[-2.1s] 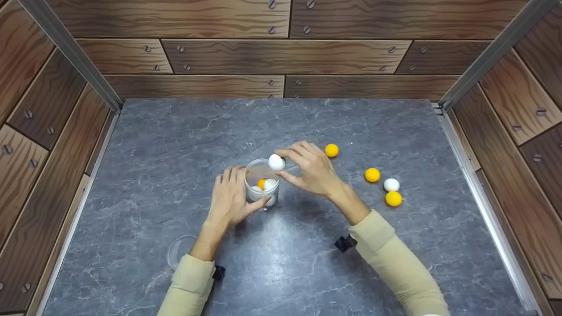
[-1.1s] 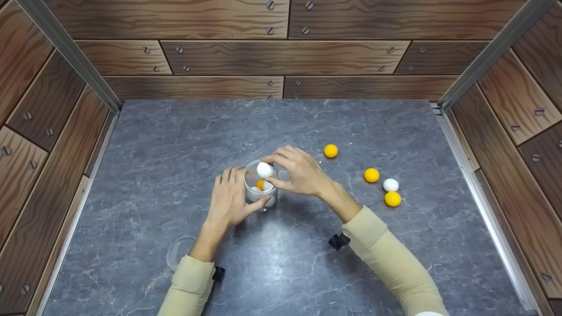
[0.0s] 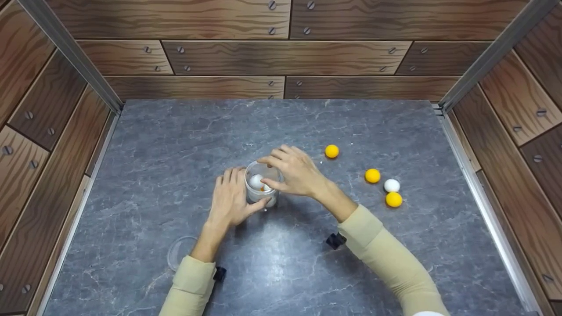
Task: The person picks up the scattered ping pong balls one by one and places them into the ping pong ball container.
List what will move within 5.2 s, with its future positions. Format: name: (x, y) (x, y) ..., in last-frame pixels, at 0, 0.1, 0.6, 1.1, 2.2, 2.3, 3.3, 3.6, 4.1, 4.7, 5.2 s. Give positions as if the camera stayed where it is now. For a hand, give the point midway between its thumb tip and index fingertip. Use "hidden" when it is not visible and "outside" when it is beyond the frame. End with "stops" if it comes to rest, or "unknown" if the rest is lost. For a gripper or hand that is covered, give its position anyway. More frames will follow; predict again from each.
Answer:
right hand: (269, 176) (269, 175) (270, 176) (277, 177) (304, 170) (305, 170) (321, 163) (323, 161) (327, 159) (332, 157) (335, 156)

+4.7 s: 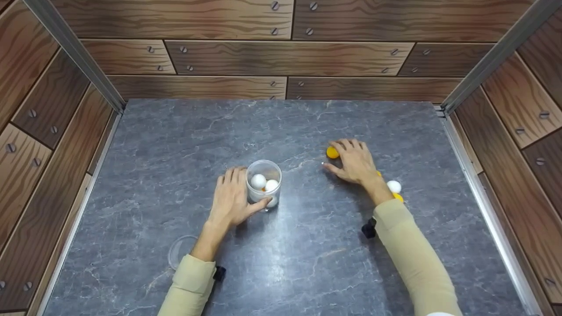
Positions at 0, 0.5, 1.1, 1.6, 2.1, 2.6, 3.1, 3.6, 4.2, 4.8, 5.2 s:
orange ping pong ball: (333, 152) (333, 152) (333, 152) (333, 152) (333, 153) (333, 155) (333, 154) (330, 155) (329, 157) (324, 157) (319, 157)

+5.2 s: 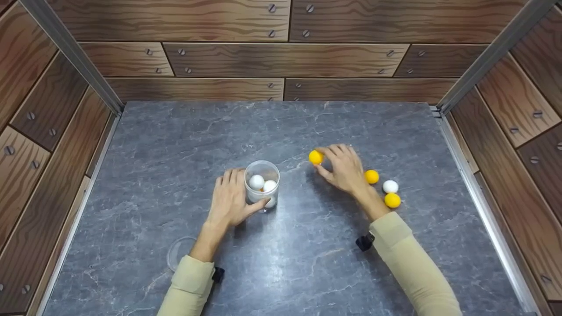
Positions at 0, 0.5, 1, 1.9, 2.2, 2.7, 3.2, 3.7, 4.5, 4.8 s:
orange ping pong ball: (316, 157) (308, 159) (303, 160) (292, 161) (287, 163) (278, 164) (271, 169) (266, 172) (263, 174) (261, 179)
right hand: (323, 162) (315, 164) (309, 165) (299, 167) (294, 168) (286, 169) (279, 174) (275, 177) (271, 179) (271, 180)

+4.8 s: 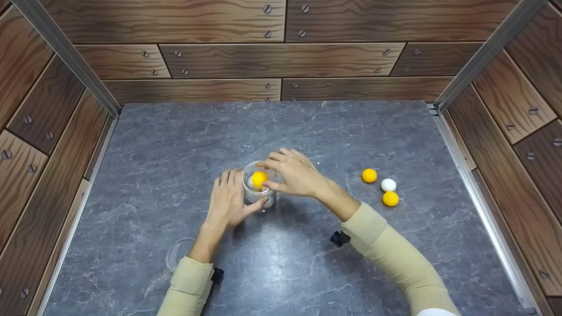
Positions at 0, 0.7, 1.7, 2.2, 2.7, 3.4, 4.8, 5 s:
orange ping pong ball: (259, 179) (259, 195) stops
right hand: (269, 180) (269, 180) (285, 180) (304, 184) (320, 184) (341, 181) (367, 176) (367, 176)

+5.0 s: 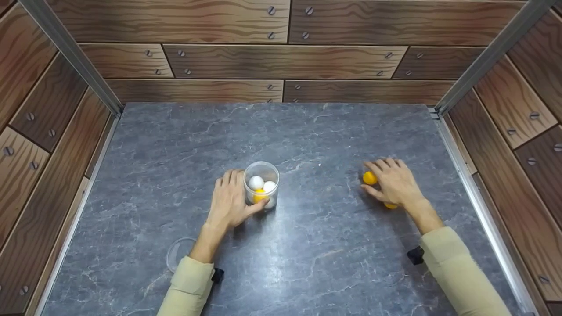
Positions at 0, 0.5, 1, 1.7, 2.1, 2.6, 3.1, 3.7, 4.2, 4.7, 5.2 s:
orange ping pong ball: (370, 178) (370, 178) (370, 178) (370, 178) (370, 179) (366, 178) (358, 178) (348, 177) (341, 176) (332, 175) (321, 169)
right hand: (368, 178) (369, 178) (370, 178) (372, 181) (372, 181) (369, 181) (360, 181) (351, 180) (344, 181) (335, 180) (324, 174)

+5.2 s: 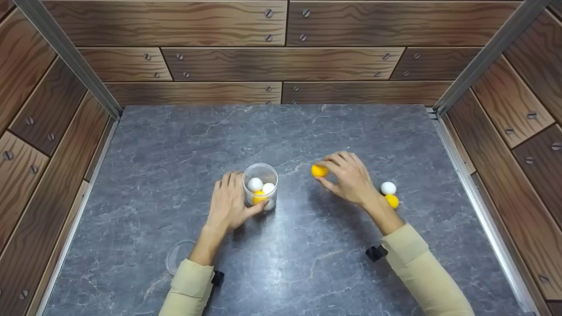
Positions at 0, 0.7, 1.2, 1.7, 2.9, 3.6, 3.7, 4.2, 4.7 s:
orange ping pong ball: (320, 170) (303, 165) (293, 164) (280, 165) (264, 172) (266, 186) stops
right hand: (323, 175) (308, 170) (297, 170) (286, 170) (270, 178) (270, 178) (270, 178) (278, 180) (293, 181)

